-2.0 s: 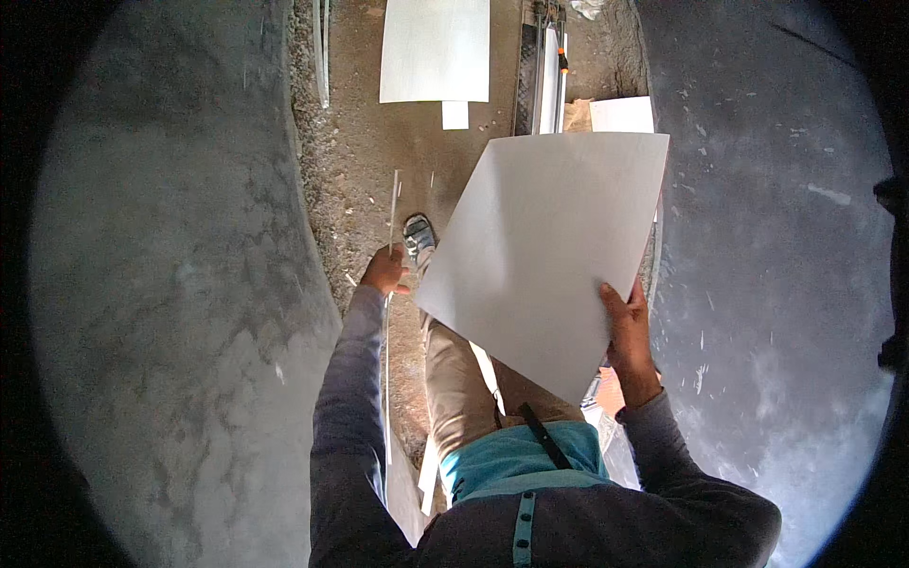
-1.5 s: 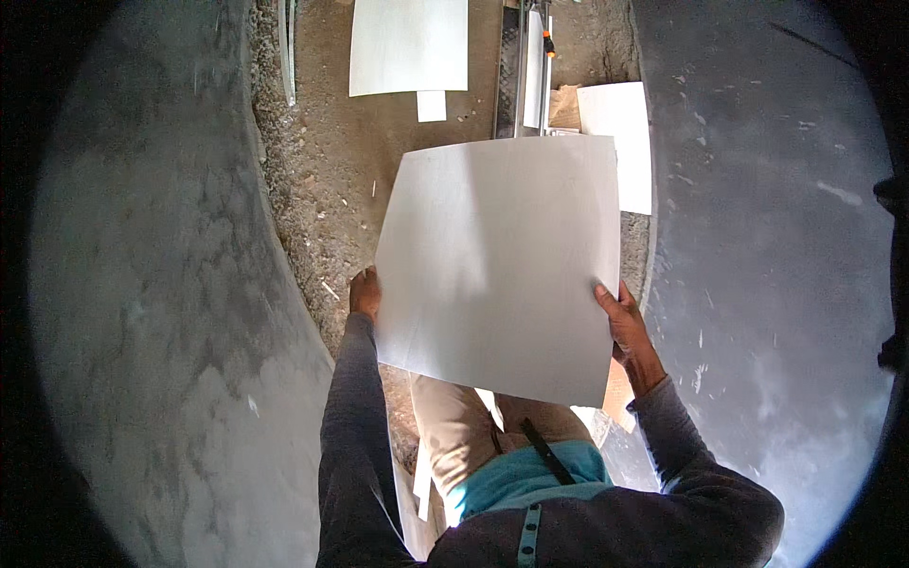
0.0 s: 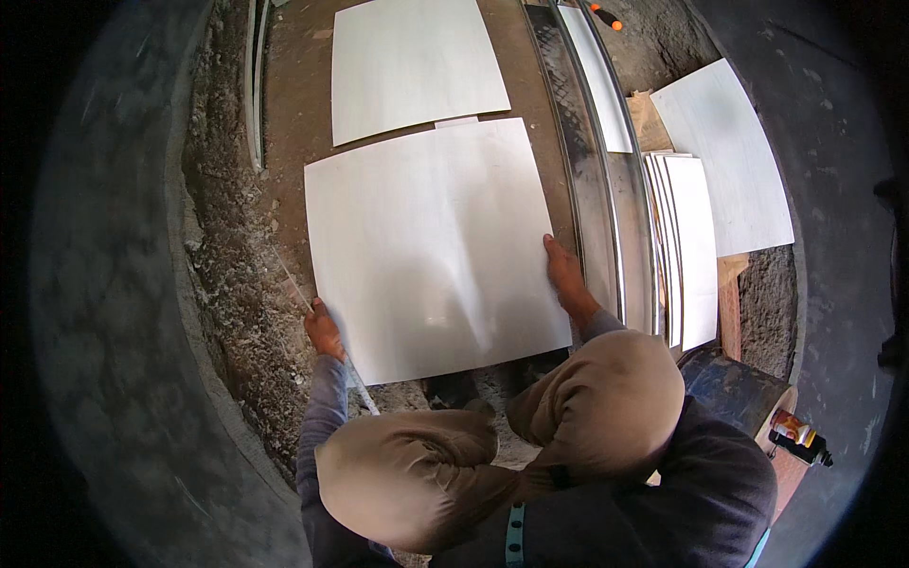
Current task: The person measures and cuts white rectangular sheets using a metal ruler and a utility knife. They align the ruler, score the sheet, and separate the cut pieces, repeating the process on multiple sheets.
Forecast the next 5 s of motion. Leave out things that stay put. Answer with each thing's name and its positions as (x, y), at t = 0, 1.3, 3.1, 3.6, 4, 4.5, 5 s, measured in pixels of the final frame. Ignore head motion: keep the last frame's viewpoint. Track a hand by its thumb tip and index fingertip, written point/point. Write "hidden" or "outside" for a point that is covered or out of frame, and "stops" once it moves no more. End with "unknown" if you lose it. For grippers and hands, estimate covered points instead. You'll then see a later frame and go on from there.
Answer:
large white tile: (433, 248) (427, 242) hidden (711, 370) (618, 330) (618, 200) (502, 122)
long flexible metal ruler: (345, 362) (347, 350) (188, 481) (237, 416) (272, 373) (265, 348) (268, 293)
left hand: (315, 299)/(328, 303) (315, 290)/(329, 296) (171, 465)/(176, 377) (216, 416)/(342, 161) (320, 340)/(335, 248) (319, 300)/(329, 222) (247, 215)/(267, 185)

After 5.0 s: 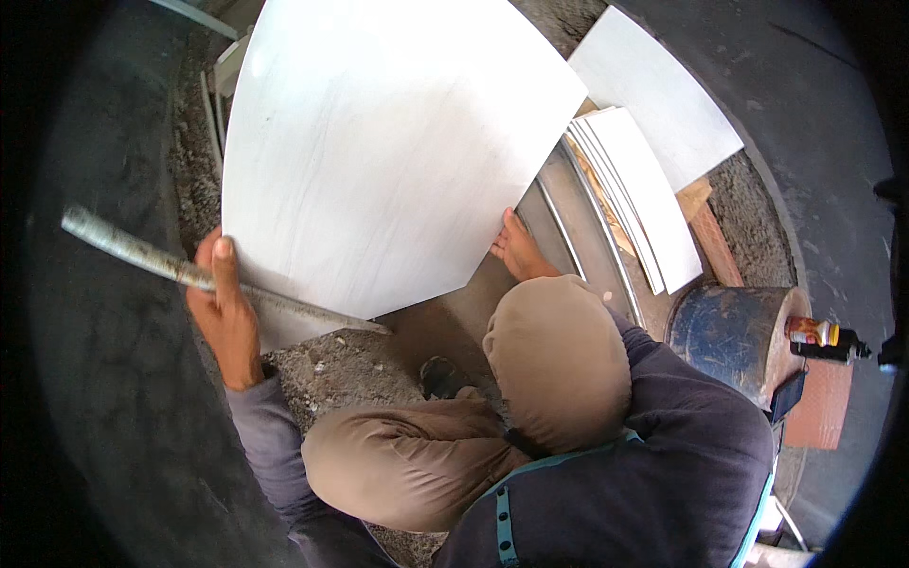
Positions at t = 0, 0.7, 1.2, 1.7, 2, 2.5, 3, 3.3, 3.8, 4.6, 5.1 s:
large white tile: (391, 142) (392, 269) (395, 266) stops
long flexible metal ruler: (241, 291) (354, 378) (365, 377) (371, 375) (371, 371) stops
left hand: (219, 240)/(233, 228) (291, 332)/(294, 326) (311, 333)/(309, 324) (317, 335)/(315, 326) (318, 333)/(315, 322) stops
right hand: (512, 208)/(495, 211) (510, 244)/(512, 263) (502, 236)/(506, 254) (497, 230)/(502, 248) (496, 228)/(500, 245) (494, 228)/(502, 247) (497, 227)/(500, 244) (499, 226)/(502, 244) (499, 227)/(504, 245) (499, 228)/(501, 245) (498, 228)/(497, 243)

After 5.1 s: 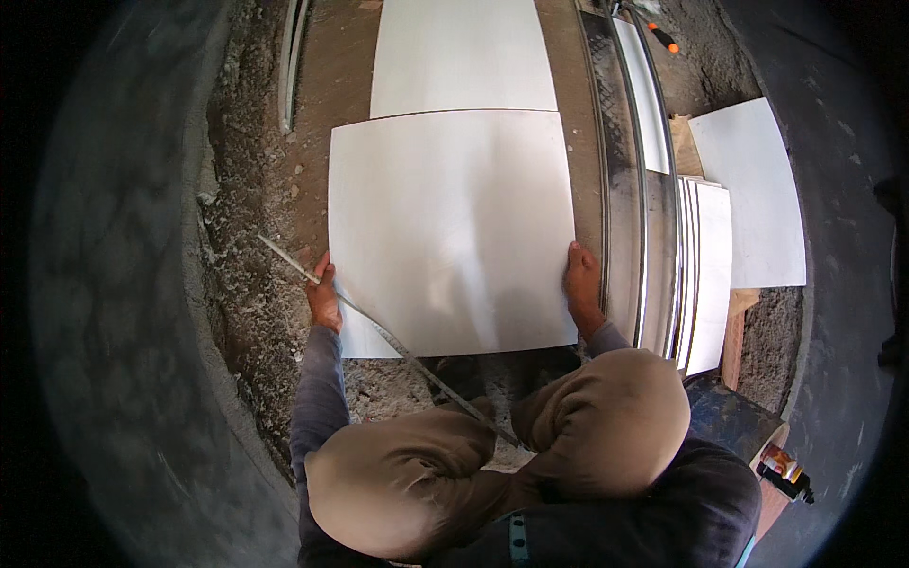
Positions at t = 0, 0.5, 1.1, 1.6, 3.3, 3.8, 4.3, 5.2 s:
large white tile: (452, 230) (513, 223) (600, 215) (601, 217) (828, 293) hidden hidden (628, 237)
long flexible metal ruler: (378, 328) (405, 356) (485, 310) (488, 311) hidden hidden (495, 207) (489, 221)
left hand: (330, 266)/(329, 254) (363, 279)/(364, 257) (496, 247)/(498, 227) (493, 245)/(496, 229) unknown
right hand: (574, 246)/(564, 258) (669, 261)/(654, 279) (717, 239)/(702, 248) (718, 242)/(704, 252) unknown

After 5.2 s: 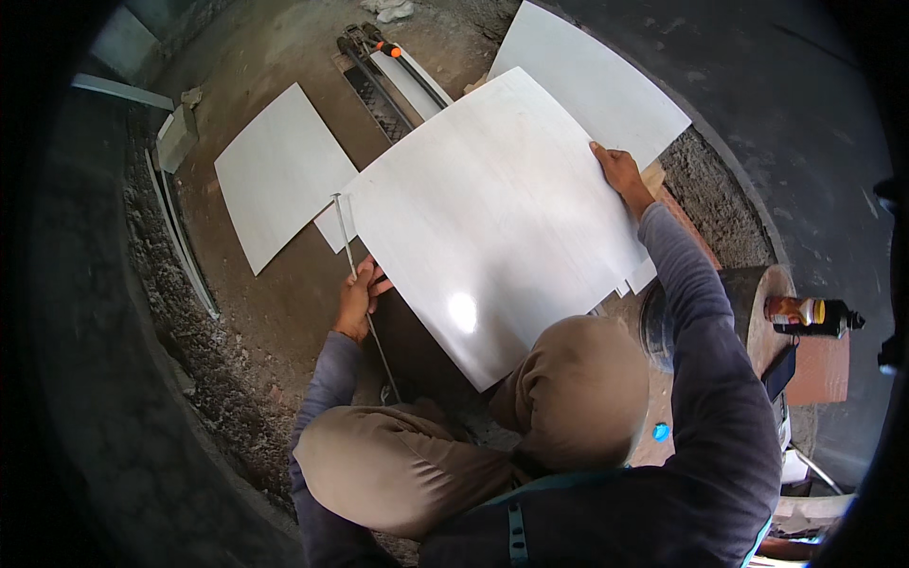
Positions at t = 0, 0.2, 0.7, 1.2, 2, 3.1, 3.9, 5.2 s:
large white tile: (497, 220) (496, 217) (493, 212) (477, 212) (477, 224) stops
long flexible metal ruler: (361, 295) (358, 289) (355, 273) (357, 267) (359, 207) (371, 182) stops
left hand: (368, 262)/(376, 256) (366, 248)/(373, 245) (368, 245)/(374, 244) (370, 250)/(379, 246) (389, 184)/(380, 193) (338, 192)/(345, 199) (342, 193)/(347, 200) (345, 188)/(348, 199)
right hand: (592, 144)/(597, 162) (588, 147)/(592, 164) (583, 152)/(584, 171) (584, 155)/(584, 169) (450, 133)/(441, 133) (500, 94)/(503, 99) stops

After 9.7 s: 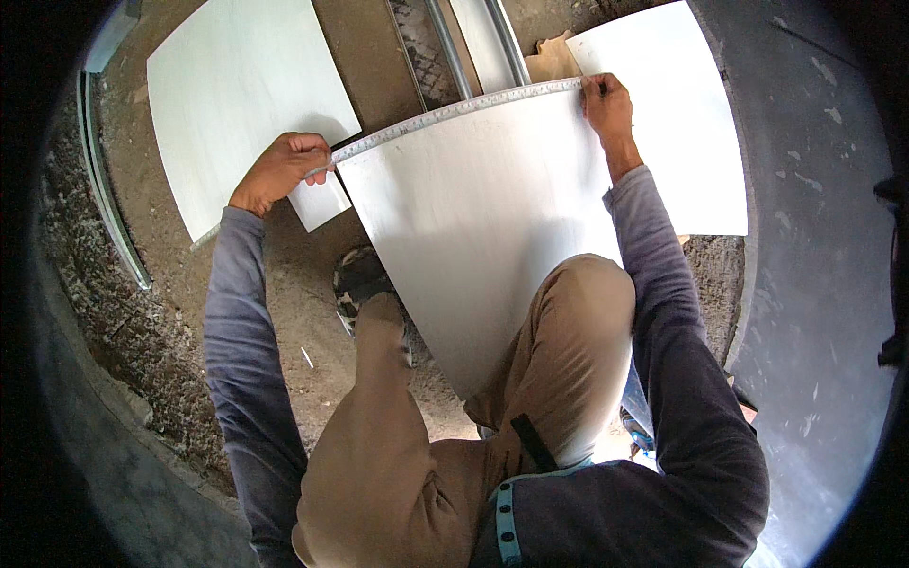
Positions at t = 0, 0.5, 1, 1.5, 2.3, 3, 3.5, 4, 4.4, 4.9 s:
long flexible metal ruler: (365, 145) (364, 143) (416, 259) (461, 358) (465, 364) (465, 368) (466, 367) (462, 375) stops
left hand: (331, 152)/(328, 170) (329, 152)/(328, 169) (365, 283)/(366, 289) (440, 373)/(436, 381) (448, 386)/(449, 389) stops
right hand: (586, 81)/(587, 89) (581, 71)/(585, 78) (632, 183)/(629, 188) (636, 272)/(632, 272) (630, 291)/(630, 287) stops

